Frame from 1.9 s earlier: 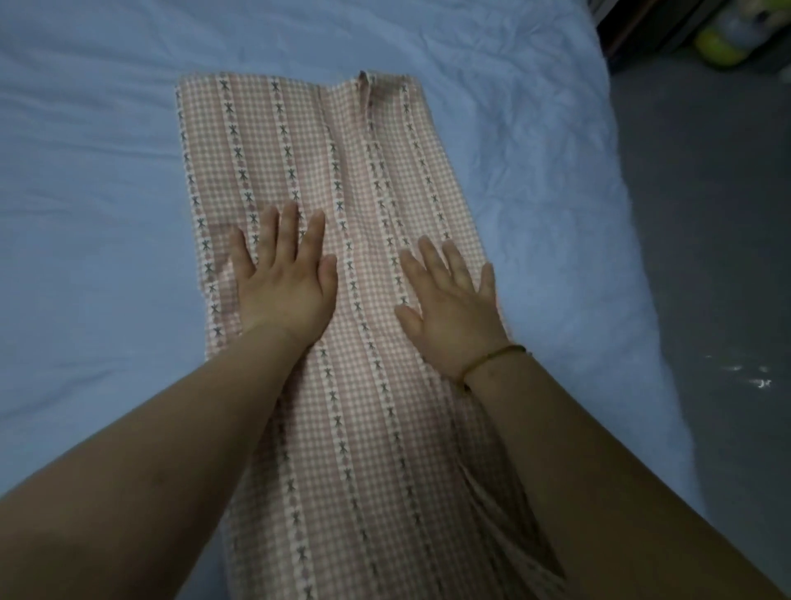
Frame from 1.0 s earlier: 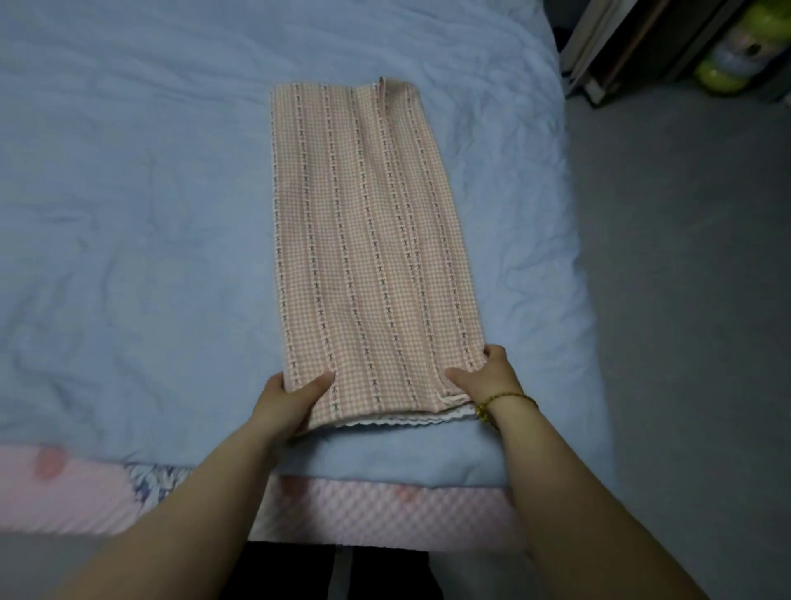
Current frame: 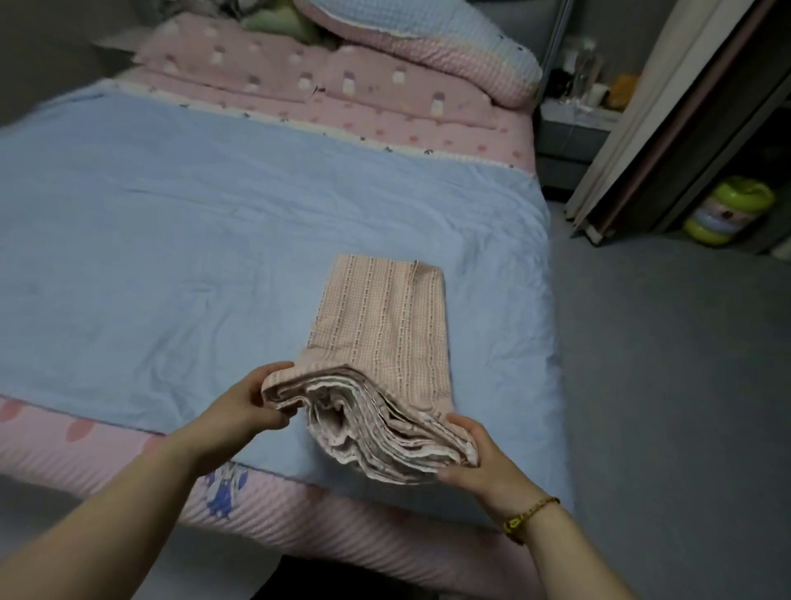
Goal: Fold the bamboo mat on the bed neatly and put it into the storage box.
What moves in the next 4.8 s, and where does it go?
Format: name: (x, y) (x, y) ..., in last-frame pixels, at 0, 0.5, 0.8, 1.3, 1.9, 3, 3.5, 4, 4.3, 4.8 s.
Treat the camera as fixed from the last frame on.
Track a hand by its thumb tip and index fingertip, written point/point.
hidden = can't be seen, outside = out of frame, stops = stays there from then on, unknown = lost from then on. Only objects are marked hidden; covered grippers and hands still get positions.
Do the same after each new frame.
pink checked folded mat: (377, 365) (387, 333) (387, 331) (384, 346) (384, 346) (383, 341) (380, 338) (312, 289) (210, 389) outside
left hand: (299, 432)/(308, 376) (333, 270)/(323, 272) (338, 244)/(336, 252) (379, 270)/(372, 271) (376, 275)/(370, 277) (345, 291)/(307, 279) (328, 285)/(329, 293) (221, 257)/(227, 264) (46, 443)/(54, 435) unknown
right hand: (415, 485)/(431, 422) (435, 309)/(439, 299) (436, 237)/(437, 261) (377, 276)/(391, 260) (389, 271)/(402, 278) (409, 299)/(446, 290) (409, 293)/(417, 309) (344, 239)/(352, 239) (250, 317)/(246, 309) outside

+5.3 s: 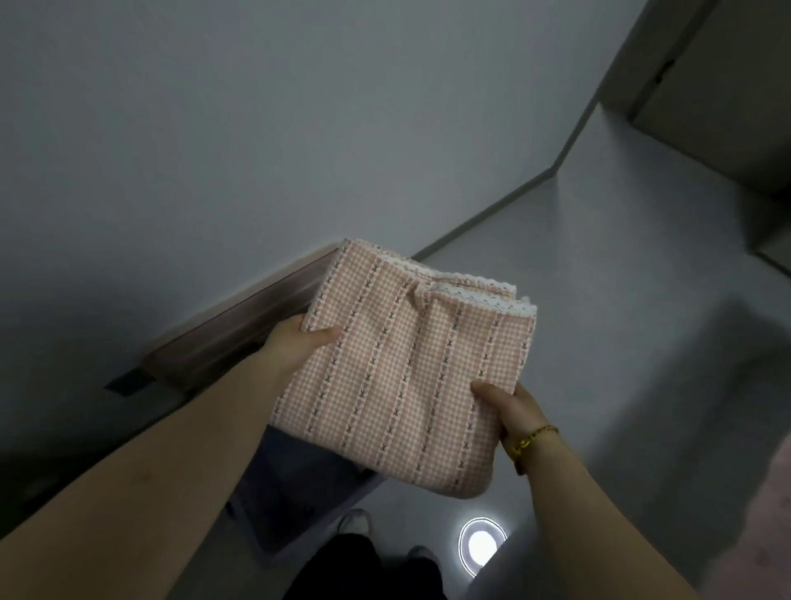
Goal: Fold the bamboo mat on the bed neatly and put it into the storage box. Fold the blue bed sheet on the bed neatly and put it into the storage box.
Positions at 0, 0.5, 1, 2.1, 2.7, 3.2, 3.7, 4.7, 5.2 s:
pink checked folded mat: (405, 369) (328, 407) (340, 403) (307, 434) (307, 445) (307, 445) (307, 445) hidden hidden
left hand: (346, 327)/(334, 320) (279, 364)/(263, 359) (299, 391)/(289, 388) (297, 398)/(289, 401) (298, 404)/(287, 391) (299, 423)/(290, 419) (294, 427)/(284, 412) (611, 502)/(582, 514) unknown
right hand: (469, 380)/(471, 363) (361, 409)/(369, 406) (371, 387)/(378, 383) (330, 415)/(351, 397) (328, 433)/(347, 414) (312, 426)/(319, 408) (319, 425)/(311, 401) outside unknown

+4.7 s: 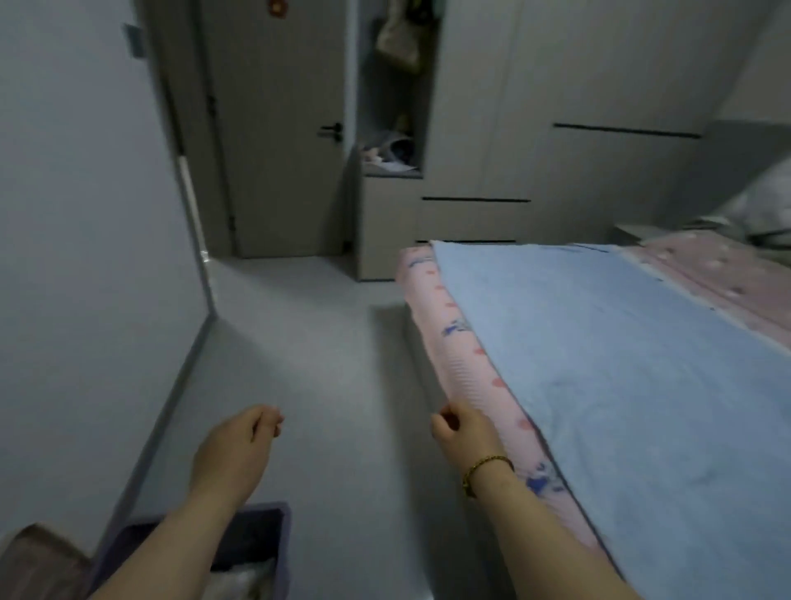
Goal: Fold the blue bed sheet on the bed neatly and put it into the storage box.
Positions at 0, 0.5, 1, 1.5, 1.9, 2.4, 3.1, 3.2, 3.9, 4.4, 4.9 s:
blue bed sheet: (618, 353) (618, 353) (618, 353) (618, 353) (618, 353) (618, 353) outside outside outside outside outside
left hand: (279, 402)/(285, 422) (654, 560)/(632, 569) outside outside outside outside outside outside outside outside outside
right hand: (430, 413)/(437, 427) outside unknown

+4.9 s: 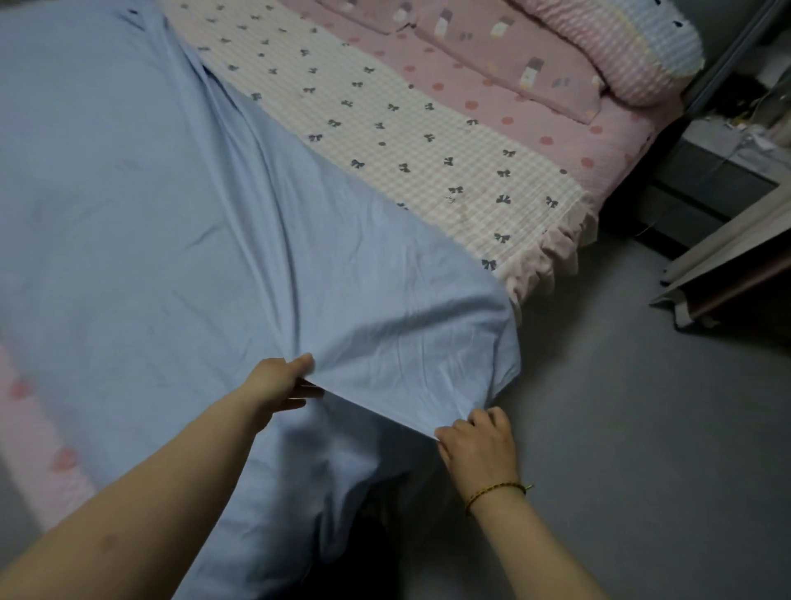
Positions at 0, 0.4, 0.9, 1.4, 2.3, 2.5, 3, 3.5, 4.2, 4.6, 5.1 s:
blue bed sheet: (198, 247) (136, 285) (143, 312) (198, 331) (132, 296) (91, 271) (126, 238) (162, 229) (120, 220) (100, 224) (55, 201)
left hand: (313, 357)/(314, 374) (207, 469)/(205, 494) (164, 489)/(166, 496) (208, 485)/(222, 473) (116, 489)/(158, 459) (92, 437)/(117, 414) (133, 371)/(149, 377) (136, 300)/(142, 308) (81, 281)/(88, 289) (19, 271)/(51, 277) outside/(19, 282)
right hand: (444, 469)/(450, 463) outside outside outside outside/(236, 593) (137, 552)/(136, 556) (124, 408)/(162, 377) (162, 394)/(197, 372) (80, 402)/(78, 421) (78, 405)/(76, 429) (46, 435)/(54, 425)

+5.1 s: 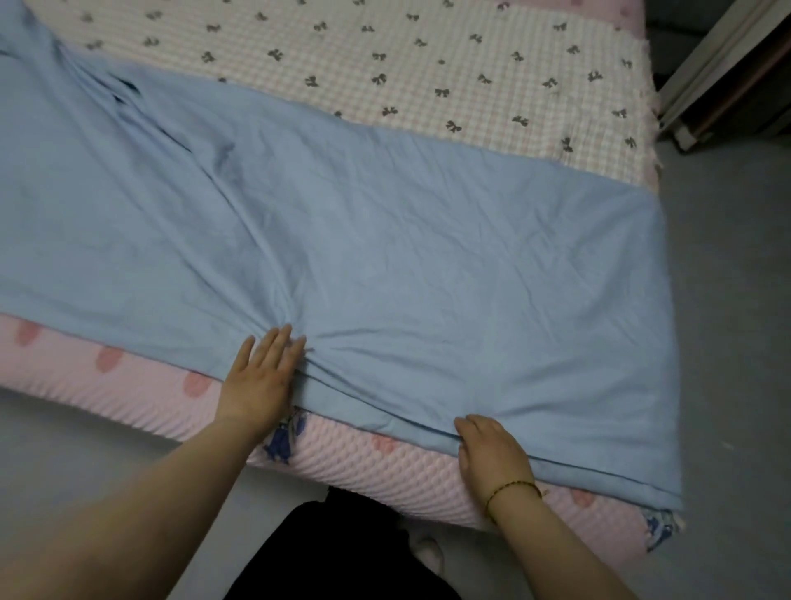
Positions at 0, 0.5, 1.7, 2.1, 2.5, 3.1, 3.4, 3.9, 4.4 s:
blue bed sheet: (284, 247) (243, 228) (160, 203) (174, 201) (196, 198) (197, 194) (200, 203) (203, 213) (186, 208)
left hand: (280, 378)/(284, 351) (195, 279)/(210, 284) (137, 237)/(131, 230) (164, 224)/(143, 202) (207, 261)/(208, 258) (203, 229)/(203, 243) (162, 273)/(159, 284) (127, 340)/(136, 340) (93, 298)/(106, 303)
right hand: (456, 456)/(451, 446) (267, 371)/(275, 317) (248, 283)/(250, 284) (234, 286)/(237, 290) (235, 281)/(254, 279) (263, 281)/(253, 280) (285, 355)/(278, 342) (276, 365)/(282, 341) (269, 414)/(288, 372)

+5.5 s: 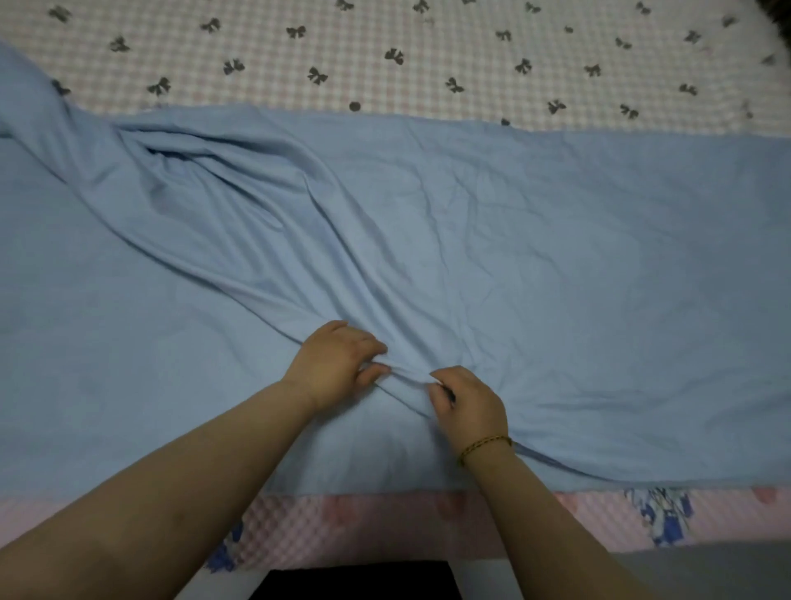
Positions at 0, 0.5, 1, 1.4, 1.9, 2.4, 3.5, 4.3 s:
blue bed sheet: (389, 285) (403, 281) (382, 284) (351, 305) (260, 294) (197, 289) (174, 290) (144, 277)
left hand: (386, 362)/(379, 359) (395, 371)/(394, 375) (246, 297)/(255, 286) (73, 383)/(106, 370) (99, 435)/(129, 441) (121, 389)/(130, 377) (110, 326)/(111, 335) (72, 334)/(79, 347)
right hand: (423, 371)/(422, 373) (422, 371)/(427, 385) (428, 373)/(437, 396) (426, 439)/(428, 447) (271, 470)/(270, 475) (175, 386)/(184, 387) (100, 365)/(124, 367) (110, 327)/(104, 339)

